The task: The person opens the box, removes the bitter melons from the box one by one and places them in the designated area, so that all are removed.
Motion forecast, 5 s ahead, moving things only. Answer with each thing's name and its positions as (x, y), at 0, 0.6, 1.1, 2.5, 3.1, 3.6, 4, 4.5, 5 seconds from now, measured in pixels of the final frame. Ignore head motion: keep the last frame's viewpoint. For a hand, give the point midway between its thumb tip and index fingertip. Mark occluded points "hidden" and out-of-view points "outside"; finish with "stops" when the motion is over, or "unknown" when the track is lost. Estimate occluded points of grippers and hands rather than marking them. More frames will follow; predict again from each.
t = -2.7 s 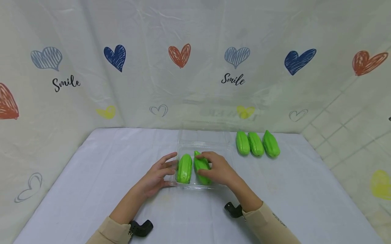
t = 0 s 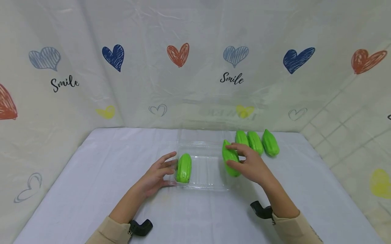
green bitter melon: (231, 159) (240, 160) (246, 161) (254, 165) stops
right hand: (232, 155) (241, 155) (247, 156) (255, 159) (255, 161) (255, 161) (258, 159) (252, 152) (236, 152)

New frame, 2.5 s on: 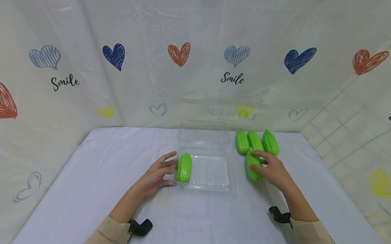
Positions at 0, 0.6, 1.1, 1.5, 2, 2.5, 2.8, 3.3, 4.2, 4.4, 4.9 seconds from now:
right hand: (256, 159) (255, 161) (256, 161) (258, 159) (253, 153) (237, 152) (230, 152) (216, 153) (201, 157) (198, 158) (192, 162)

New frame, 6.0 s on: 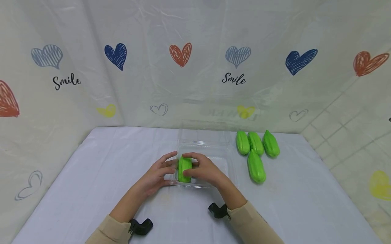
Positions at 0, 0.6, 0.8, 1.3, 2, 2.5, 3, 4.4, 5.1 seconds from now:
green bitter melon: (185, 169) (185, 169) (186, 168) (193, 165) (215, 161) (229, 162) (239, 160) (266, 162) hidden
right hand: (187, 165) (186, 166) (187, 165) (196, 162) (220, 159) (234, 160) (245, 158) (272, 158) unknown

